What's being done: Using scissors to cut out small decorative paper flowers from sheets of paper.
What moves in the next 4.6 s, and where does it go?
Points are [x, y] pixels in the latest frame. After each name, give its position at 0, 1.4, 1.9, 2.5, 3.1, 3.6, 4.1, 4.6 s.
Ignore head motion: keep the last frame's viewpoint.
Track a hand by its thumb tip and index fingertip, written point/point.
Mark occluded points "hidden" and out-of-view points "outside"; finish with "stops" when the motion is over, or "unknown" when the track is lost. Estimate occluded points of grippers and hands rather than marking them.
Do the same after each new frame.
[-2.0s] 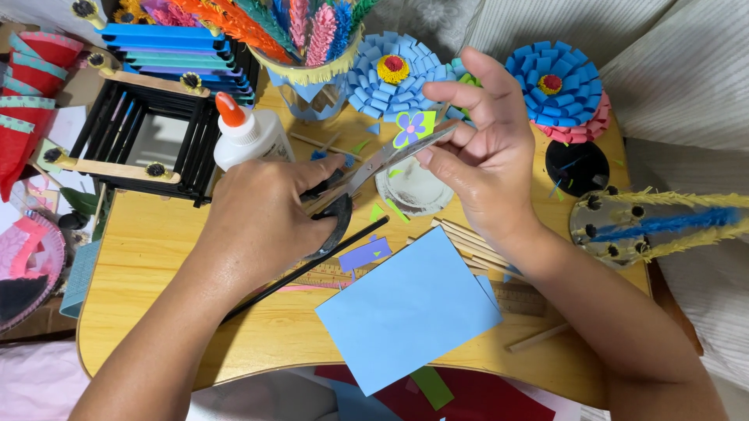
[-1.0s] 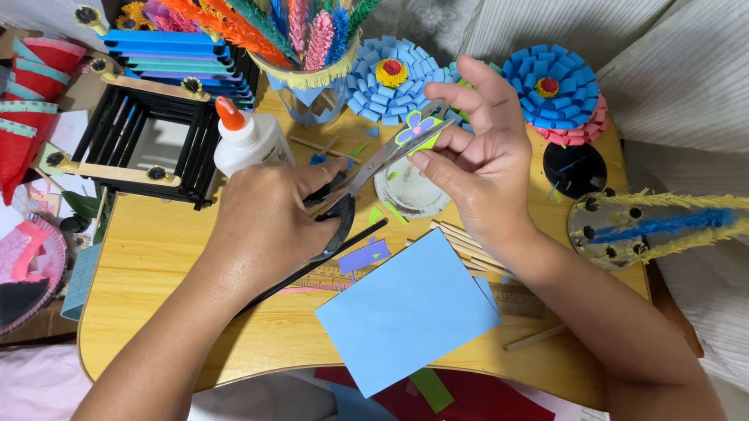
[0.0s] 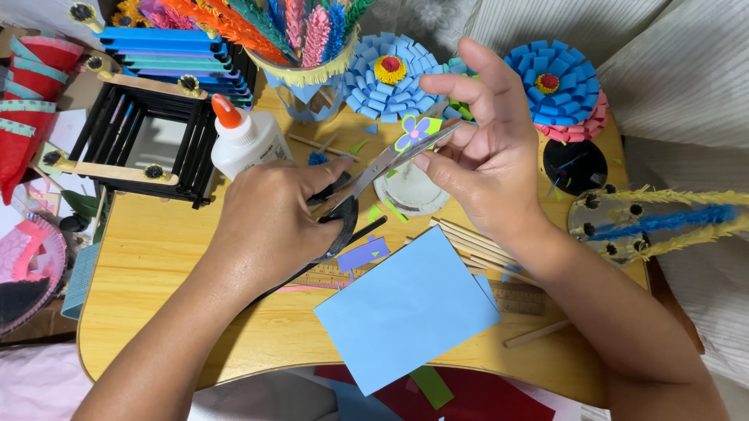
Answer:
small purple paper flower on green backing: [415, 132] [416, 131] [417, 137] [418, 138] [452, 109] [424, 129] stops
left hand: [325, 219]/[351, 159] [325, 215]/[347, 161] [333, 218]/[347, 159] [333, 222]/[352, 160] [340, 217]/[350, 159] [348, 215]/[356, 156] [349, 216]/[356, 156] [369, 211]/[359, 157]
right hand: [417, 155]/[469, 52] [423, 149]/[464, 56] [421, 152]/[457, 59] [421, 149]/[460, 59] [452, 124]/[498, 51] [429, 143]/[470, 69] [427, 144]/[471, 73] [427, 146]/[472, 75]

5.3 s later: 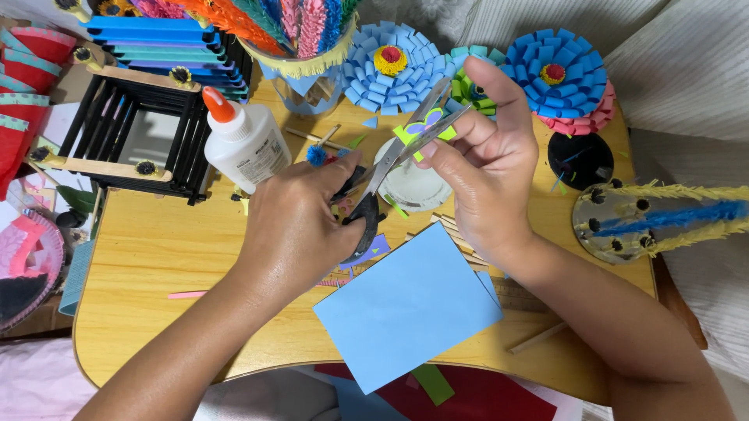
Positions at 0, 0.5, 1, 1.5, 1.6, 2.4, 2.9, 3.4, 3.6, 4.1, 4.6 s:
small purple paper flower on green backing: [425, 126] [426, 127] [425, 129] [422, 131] [422, 132] [431, 116] [426, 124] [413, 136] [411, 138] [412, 137] [442, 112]
left hand: [374, 208]/[358, 149] [366, 212]/[357, 150] [353, 215]/[357, 153] [343, 216]/[357, 158] [346, 218]/[356, 158] [349, 217]/[350, 156] [344, 216]/[347, 157] [354, 214]/[351, 159] [354, 218]/[352, 154] [358, 220]/[354, 152] [352, 223]/[355, 154]
right hand: [419, 145]/[465, 71] [422, 145]/[468, 71] [420, 144]/[466, 65] [420, 144]/[460, 61] [421, 147]/[458, 62] [425, 139]/[473, 49] [422, 142]/[469, 43] [409, 158]/[450, 54] [406, 159]/[444, 55] [409, 155]/[449, 54] [438, 127]/[477, 58]

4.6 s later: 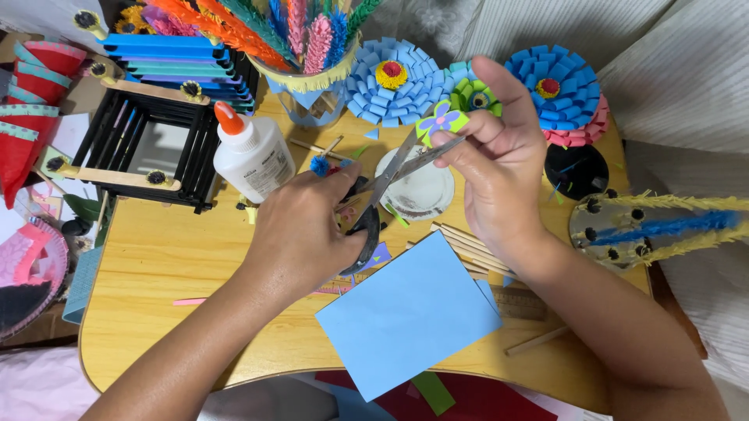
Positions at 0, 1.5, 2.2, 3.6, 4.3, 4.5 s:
black-handled metal scissors: [382, 184] [379, 180] [346, 138] [354, 137] [342, 132] [351, 136]
small purple paper flower on green backing: [441, 122] [406, 151] [395, 168] [391, 180] [383, 193] [392, 190]
left hand: [354, 228]/[358, 162] [357, 225]/[358, 161] [376, 193]/[354, 154] [380, 193]/[365, 162] [367, 183]/[352, 155] [373, 189]/[360, 164]
right hand: [437, 136]/[475, 71] [405, 169]/[435, 92] [393, 184]/[396, 150] [395, 185]/[400, 176] [400, 184]/[391, 174] [388, 192]/[392, 171]

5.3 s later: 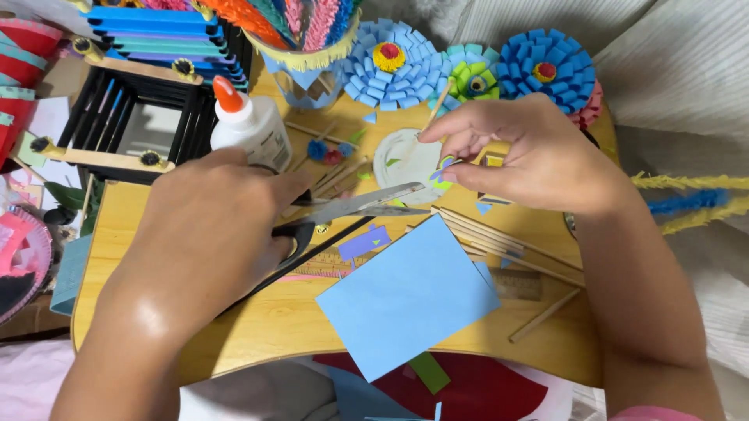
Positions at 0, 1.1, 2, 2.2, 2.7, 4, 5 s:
black-handled metal scissors: [339, 209] [353, 148] [359, 157] [360, 156] [358, 157] [351, 162] [350, 171]
small purple paper flower on green backing: [445, 171] [445, 78] [415, 109] [413, 111] [410, 114] [403, 119] [438, 110]
left hand: [279, 246]/[296, 186] [323, 195]/[334, 147] [324, 205]/[340, 141] [326, 204]/[341, 135] [324, 205]/[336, 139] [322, 196]/[328, 143] [308, 226]/[333, 169]
right hand: [452, 174]/[429, 138] [446, 82]/[483, 1] [418, 118]/[447, 37] [415, 117]/[444, 38] [413, 125]/[443, 40] [411, 127]/[442, 34] [437, 118]/[440, 56]

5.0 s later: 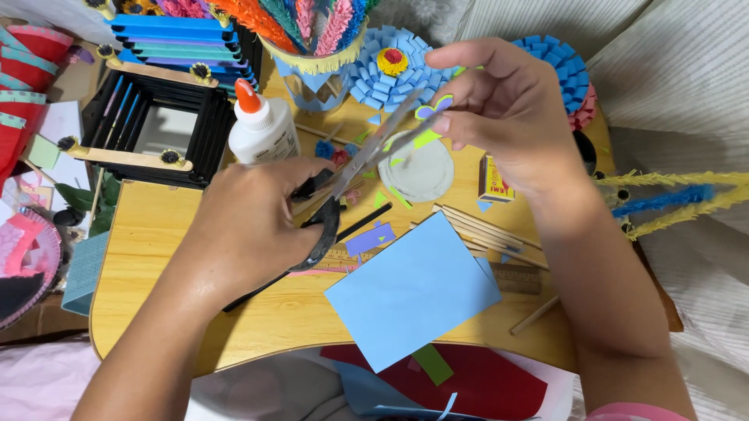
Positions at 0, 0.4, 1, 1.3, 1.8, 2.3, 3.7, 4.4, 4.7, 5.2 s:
black-handled metal scissors: [349, 173] [342, 187] [368, 185] [375, 185] [368, 180] [372, 200] [374, 199] [373, 205] [362, 202] [355, 197]
small purple paper flower on green backing: [433, 113] [433, 147] [430, 169] [430, 170] [437, 170] [423, 187] [418, 192] [420, 188] [409, 175] [391, 169]
left hand: [309, 226]/[333, 171] [284, 228]/[305, 170] [298, 206]/[301, 182] [315, 206]/[329, 181] [299, 190]/[306, 178] [310, 216]/[335, 175] [317, 208]/[333, 184] [316, 225]/[326, 199] [310, 230]/[343, 191] [301, 229]/[343, 191]
right hand: [432, 121]/[434, 63] [438, 139]/[431, 129] [430, 165]/[424, 163] [436, 170]/[417, 151] [437, 170]/[422, 143] [430, 187]/[404, 164] [423, 192]/[397, 171] [424, 190]/[399, 165] [440, 137]/[396, 120] [420, 206]/[391, 175]

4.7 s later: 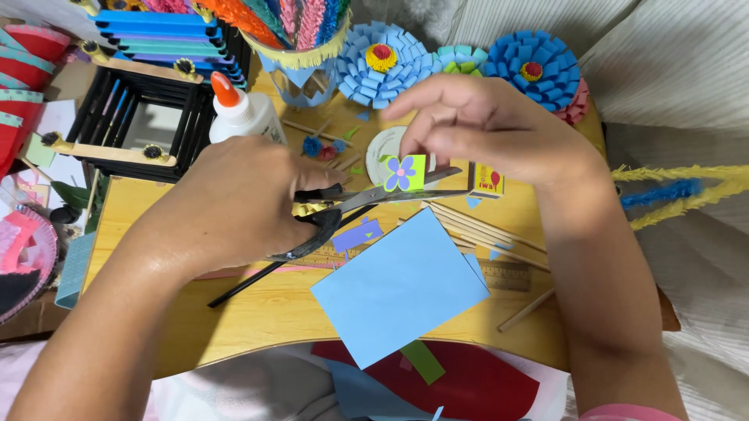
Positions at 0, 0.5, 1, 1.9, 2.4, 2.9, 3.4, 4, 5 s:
black-handled metal scissors: [357, 200] [349, 195] [351, 175] [350, 161] stops
small purple paper flower on green backing: [403, 173] [385, 167] [385, 139] [384, 113] [384, 113] [385, 112] [389, 117] [383, 124] [384, 116]
left hand: [304, 229]/[338, 189] [295, 227]/[338, 189] [305, 212]/[333, 156] [309, 203]/[328, 143] [309, 204]/[331, 140] [307, 207]/[330, 145] [313, 203]/[330, 147] [309, 208]/[331, 147] [322, 197]/[324, 147]
right hand: [433, 135]/[389, 117] [413, 204]/[385, 173] [405, 156]/[386, 136] [408, 131]/[395, 111] [400, 133]/[396, 113] [399, 131]/[395, 110] [408, 130]/[399, 118] [405, 138]/[385, 124] [397, 131]/[397, 63]

